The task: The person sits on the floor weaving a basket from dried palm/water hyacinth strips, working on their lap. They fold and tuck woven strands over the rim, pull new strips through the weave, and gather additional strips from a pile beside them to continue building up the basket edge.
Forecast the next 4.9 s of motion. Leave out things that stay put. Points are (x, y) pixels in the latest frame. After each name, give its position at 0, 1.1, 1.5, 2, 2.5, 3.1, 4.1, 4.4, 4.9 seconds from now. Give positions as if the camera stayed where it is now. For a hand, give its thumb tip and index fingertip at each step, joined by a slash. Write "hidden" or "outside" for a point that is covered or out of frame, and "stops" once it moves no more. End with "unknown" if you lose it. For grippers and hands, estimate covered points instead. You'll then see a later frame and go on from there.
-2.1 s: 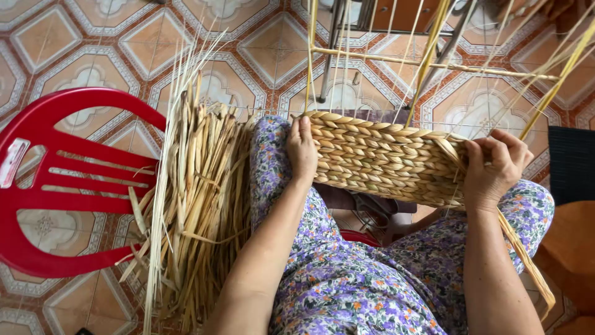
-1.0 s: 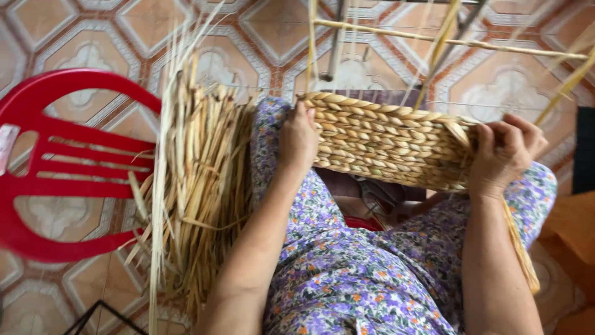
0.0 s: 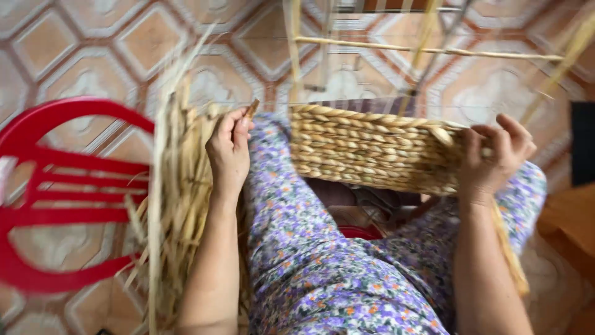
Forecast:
woven basket on a wire frame: (377, 149) (392, 153) (392, 153) (391, 152) (385, 153) (394, 152) stops
dried water hyacinth strip: (508, 249) (506, 223) (472, 172) (575, 172) (568, 107) (494, 249) (586, 187) (592, 138) (594, 157)
dried water hyacinth strip: hidden (558, 189) (568, 176) (573, 186) (577, 196) outside (532, 115) (570, 211) (480, 171)
left hand: (243, 118)/(246, 111) (455, 131)/(454, 127) (448, 138)/(458, 121) (459, 129)/(462, 129) (440, 126)/(446, 121) (469, 131)/(474, 129) (460, 125)/(456, 123) (457, 131)/(470, 122) (473, 126)/(472, 120)
right hand: (471, 139)/(477, 136) (486, 143)/(489, 135) (457, 138)/(459, 127) (468, 163)/(476, 163) (466, 124)/(470, 105) (506, 148)/(515, 129) (503, 135)/(498, 131) (469, 130)/(473, 118) (544, 143)/(534, 136)

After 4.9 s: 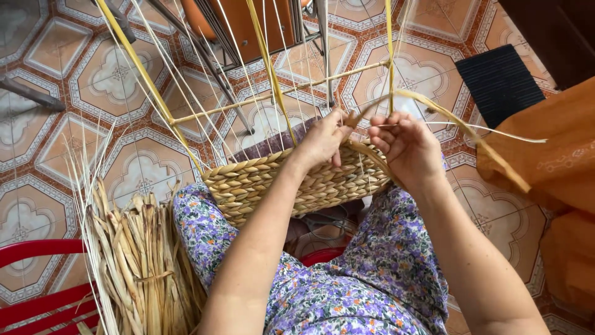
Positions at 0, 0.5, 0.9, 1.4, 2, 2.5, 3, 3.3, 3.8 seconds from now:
dried water hyacinth strip: (446, 114) (406, 182) (400, 165) (489, 119) (384, 78) (432, 195) (379, 145) (474, 125) (440, 101)
dried water hyacinth strip: (377, 160) (458, 163) (470, 188) (466, 150) (378, 146) (389, 124) (417, 130) (468, 143) hidden
left hand: (351, 127)/(350, 121) (360, 136)/(360, 133) (353, 131)/(344, 119) (370, 132)/(367, 131) (358, 120)/(357, 119) (369, 113)/(370, 122) (371, 119)/(363, 112) (377, 131)/(377, 127) (378, 129)/(375, 118)
right hand: (405, 119)/(395, 117) (373, 146)/(371, 128) (380, 135)/(380, 128) (384, 124)/(385, 120) (411, 109)/(399, 112) (400, 136)/(403, 128) (377, 152)/(376, 142) (385, 131)/(386, 125) (383, 124)/(383, 123)

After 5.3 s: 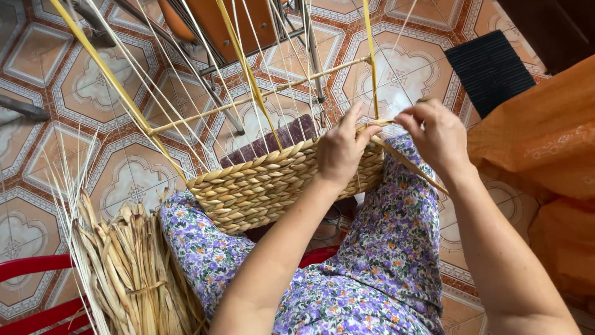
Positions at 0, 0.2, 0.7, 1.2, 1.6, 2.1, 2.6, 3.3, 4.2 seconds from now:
dried water hyacinth strip: (409, 165) (383, 140) (371, 58) (347, 73) (468, 81) (384, 101) (399, 124) (401, 125) (335, 203)
dried water hyacinth strip: (381, 122) (387, 126) (390, 128) (393, 130) (403, 129) (382, 129) hidden hidden (400, 118)
left hand: (375, 122)/(363, 110) (368, 114)/(365, 115) (372, 127)/(366, 126) (368, 113)/(369, 113) (362, 108)/(357, 103) (377, 114)/(373, 113) (366, 117)/(369, 105) (363, 101)/(360, 99) (353, 154)/(359, 153)
right hand: (399, 116)/(403, 113) (398, 154)/(402, 148) (372, 125)/(364, 110) (377, 91)/(367, 94) (451, 80)/(442, 88) (391, 134)/(392, 126) (375, 121)/(376, 118) (374, 127)/(369, 112) (377, 118)/(371, 109)

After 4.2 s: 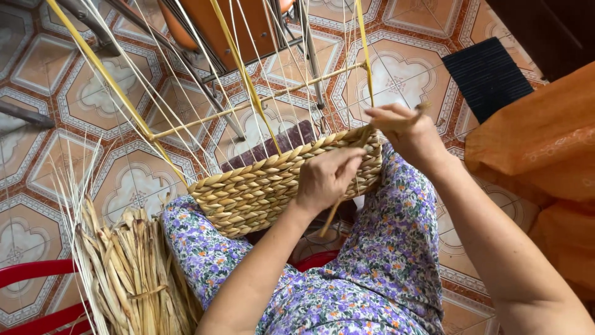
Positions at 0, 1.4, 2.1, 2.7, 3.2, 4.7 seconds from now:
dried water hyacinth strip: (335, 205) (356, 133) (390, 66) (339, 144) (322, 132) hidden
left hand: (353, 157)/(359, 155) (341, 150)/(345, 133) (358, 107)/(350, 113) (327, 137)/(321, 132) (308, 133)/(297, 124) (312, 143)/(314, 138)
right hand: (377, 121)/(371, 112) (385, 99)/(381, 106) (361, 114)/(361, 113) (353, 116)/(355, 113) (340, 134)/(337, 123) (342, 123)/(340, 118)

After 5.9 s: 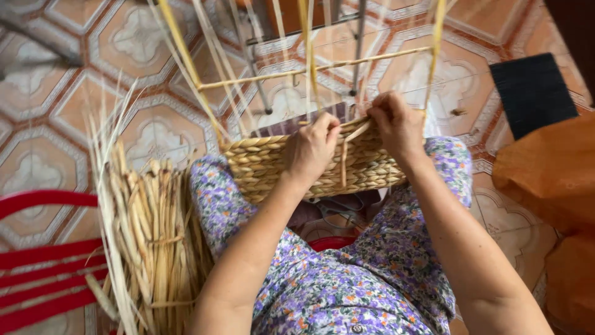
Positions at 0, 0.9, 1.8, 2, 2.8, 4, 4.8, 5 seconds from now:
woven basket on a wire frame: (321, 163) (335, 162) (334, 162) (334, 163) (321, 164) stops
dried water hyacinth strip: (348, 149) (354, 153) (351, 153) (356, 151) (357, 157) hidden (341, 161) hidden
long dried water hyacinth strip: hidden hidden hidden outside (252, 171) (233, 192) (234, 219) (235, 217)
left hand: (339, 128)/(334, 126) (172, 183)/(157, 179) unknown
right hand: (369, 111)/(372, 109) (384, 119)/(382, 121) (381, 116)/(378, 117) (384, 118)/(383, 116) (391, 131)/(395, 129) (361, 120)/(363, 114) (362, 119)/(364, 113) (364, 114)/(368, 107)

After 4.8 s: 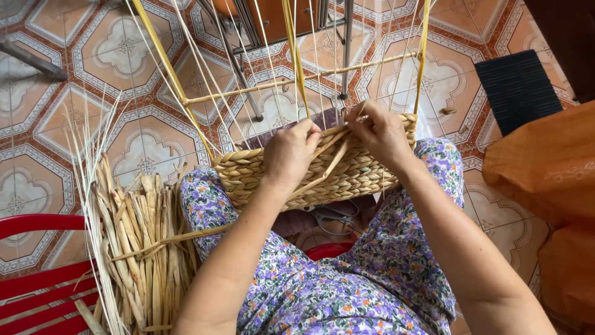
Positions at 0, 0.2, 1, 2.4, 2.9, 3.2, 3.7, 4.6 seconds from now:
woven basket on a wire frame: (314, 167) (315, 166) (315, 168) (317, 167) (315, 169) (316, 167) (319, 164) (329, 163)
long dried water hyacinth strip: (228, 226) (229, 223) (235, 68) (209, 133) (208, 123) (210, 120) (256, 189) (285, 229)
left hand: (322, 130)/(319, 131) (344, 157)/(342, 125) (335, 113)/(341, 106) (321, 142)/(312, 135) (323, 117)/(321, 123) (326, 135)/(323, 133) (288, 184)/(277, 190) (165, 196)/(161, 195)
right hand: (351, 121)/(354, 115) (353, 116)/(357, 109) (349, 118)/(348, 112) (338, 133)/(333, 116) (335, 121)/(337, 114) (327, 122)/(325, 119) (330, 122)/(331, 118) (331, 119)/(333, 116)

